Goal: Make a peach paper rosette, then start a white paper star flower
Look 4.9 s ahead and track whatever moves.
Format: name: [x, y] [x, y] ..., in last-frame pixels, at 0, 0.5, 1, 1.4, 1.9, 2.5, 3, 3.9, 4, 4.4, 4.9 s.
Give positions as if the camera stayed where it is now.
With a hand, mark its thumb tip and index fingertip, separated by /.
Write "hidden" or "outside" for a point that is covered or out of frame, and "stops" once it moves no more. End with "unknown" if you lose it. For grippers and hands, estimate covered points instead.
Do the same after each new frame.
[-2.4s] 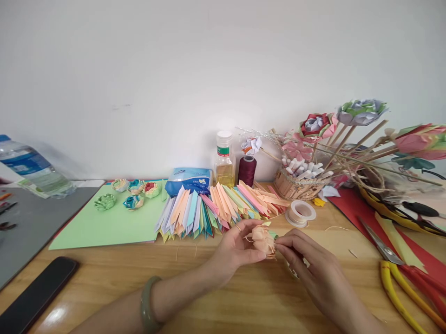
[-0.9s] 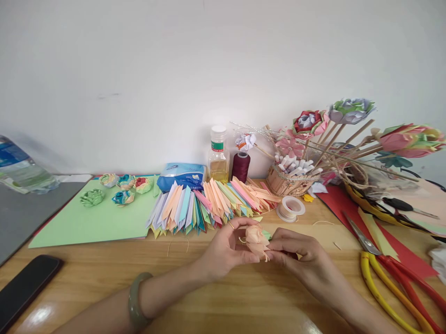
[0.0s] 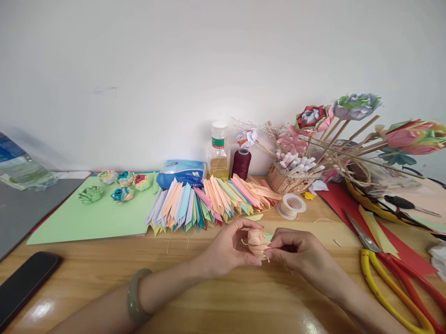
peach paper rosette with green center: [258, 243] [259, 243] [259, 244] [257, 230] [252, 233] [255, 237] [256, 234] [258, 232] [259, 235] [258, 241] [248, 223]
left hand: [266, 268]/[260, 230] [266, 266]/[261, 229] [255, 236]/[261, 227] [260, 249]/[256, 217] [259, 252]/[250, 223] [261, 258]/[249, 226] [261, 258]/[250, 218] [254, 250]/[256, 211] [249, 233]/[260, 216] [243, 217]/[267, 242] [234, 207]/[257, 216]
right hand: [261, 249]/[269, 261] [267, 246]/[273, 263] [267, 245]/[267, 256] [271, 241]/[271, 247] [265, 237]/[265, 246] [265, 238]/[272, 245] [272, 232]/[273, 240] [273, 238]/[270, 226] [275, 237]/[271, 225] [272, 238]/[267, 227] [274, 226]/[269, 217]

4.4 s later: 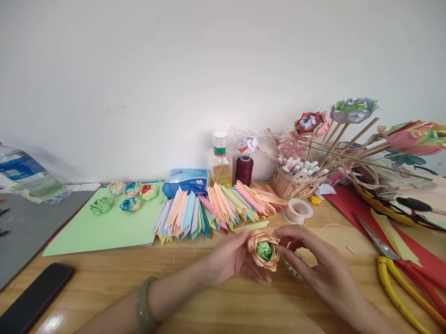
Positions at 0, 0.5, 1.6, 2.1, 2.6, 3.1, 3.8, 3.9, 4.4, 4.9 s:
peach paper rosette with green center: [263, 250] [253, 231] [260, 255] [263, 264] [262, 264] [263, 258] [263, 255] [264, 259] [265, 248] [264, 244]
left hand: [248, 225]/[273, 251] [238, 214]/[262, 224] [249, 229]/[270, 243] [252, 232]/[278, 260] [253, 233]/[280, 260] [250, 229]/[276, 259] [250, 230]/[268, 235] [249, 228]/[274, 242] [260, 248]/[265, 228] [265, 256]/[265, 228]
right hand: [277, 246]/[272, 235] [279, 234]/[274, 224] [275, 250]/[266, 250] [273, 251]/[267, 260] [283, 266]/[265, 258] [281, 250]/[270, 247] [280, 257]/[271, 256] [280, 260]/[270, 259] [283, 253]/[280, 261] [280, 252]/[276, 261]

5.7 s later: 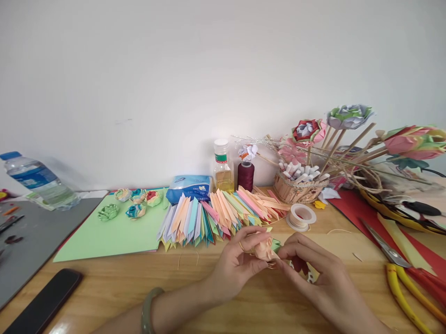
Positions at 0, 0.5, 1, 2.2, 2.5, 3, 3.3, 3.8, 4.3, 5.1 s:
left hand: [267, 265]/[272, 237] [267, 268]/[280, 249] [265, 266]/[274, 246] [265, 268]/[280, 252] [263, 264]/[271, 244] [263, 265]/[271, 242] [261, 259]/[268, 234] [265, 262]/[270, 234] [268, 268]/[273, 237] [271, 268]/[274, 237]
right hand: [279, 257]/[278, 265] [282, 256]/[284, 270] [278, 254]/[279, 264] [283, 255]/[282, 266] [279, 252]/[276, 259] [274, 254]/[276, 264] [273, 256]/[266, 256] [272, 257]/[270, 265] [267, 261]/[277, 272] [267, 260]/[274, 275]

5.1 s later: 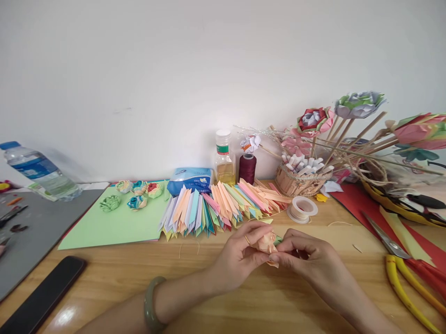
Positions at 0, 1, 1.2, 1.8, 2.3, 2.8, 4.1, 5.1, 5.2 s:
peach paper rosette with green center: [269, 245] [266, 245] [268, 247] [268, 245] [271, 248] [264, 246] [265, 270] [264, 257] [260, 250]
left hand: [272, 257]/[276, 227] [266, 248]/[276, 226] [269, 253]/[276, 225] [265, 246]/[276, 223] [268, 247]/[280, 229] [257, 232]/[270, 223] [262, 238]/[278, 264] [256, 234]/[277, 254] [254, 229]/[275, 244]
right hand: [268, 249]/[275, 264] [269, 244]/[271, 258] [268, 245]/[273, 260] [269, 242]/[272, 253] [268, 246]/[275, 258] [274, 241]/[274, 252] [263, 254]/[270, 266] [285, 240]/[282, 242] [281, 250]/[277, 250]

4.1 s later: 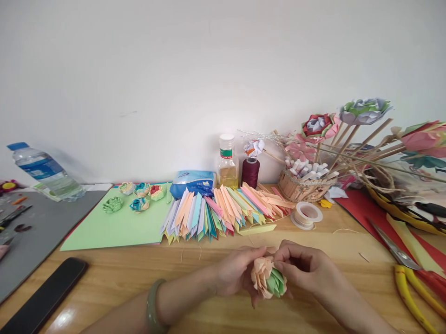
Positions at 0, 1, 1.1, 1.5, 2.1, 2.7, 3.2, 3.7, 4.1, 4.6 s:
peach paper rosette with green center: [269, 277] [268, 265] [264, 257] [267, 256] [274, 265] [268, 252] [262, 252] [261, 249] [261, 245] [267, 249]
left hand: [265, 244]/[282, 271] [260, 239]/[281, 262] [258, 234]/[279, 251] [259, 234]/[275, 245] [259, 234]/[285, 246] [257, 244]/[274, 226] [261, 244]/[269, 233] [257, 236]/[267, 231] [239, 215]/[268, 225] [244, 217]/[277, 230]
right hand: [267, 261]/[275, 274] [290, 247]/[287, 249] [286, 257]/[282, 258] [284, 263]/[271, 252] [289, 259]/[279, 258] [294, 254]/[288, 251] [287, 255]/[280, 253] [285, 252]/[278, 249] [280, 254]/[274, 243] [276, 258]/[264, 235]

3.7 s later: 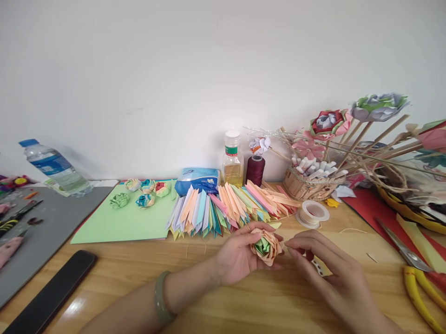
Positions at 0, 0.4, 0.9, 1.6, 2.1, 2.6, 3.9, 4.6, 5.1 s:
peach paper rosette with green center: [266, 247] [267, 243] [272, 248] [275, 259] [269, 238] [271, 244] [273, 247] stops
left hand: [262, 235]/[273, 230] [245, 213]/[274, 223] [249, 215]/[283, 228] [265, 233]/[285, 247] [259, 229]/[268, 222] [270, 240]/[272, 227] [266, 236]/[273, 232] [269, 238]/[277, 237] [268, 238]/[275, 236]
right hand: [291, 251]/[285, 248] [286, 253]/[280, 241] [282, 256]/[270, 233] [287, 264]/[270, 237] [278, 254]/[281, 248] [284, 248]/[287, 254] [287, 249]/[288, 262] [293, 256]/[286, 262] [284, 249]/[287, 266]

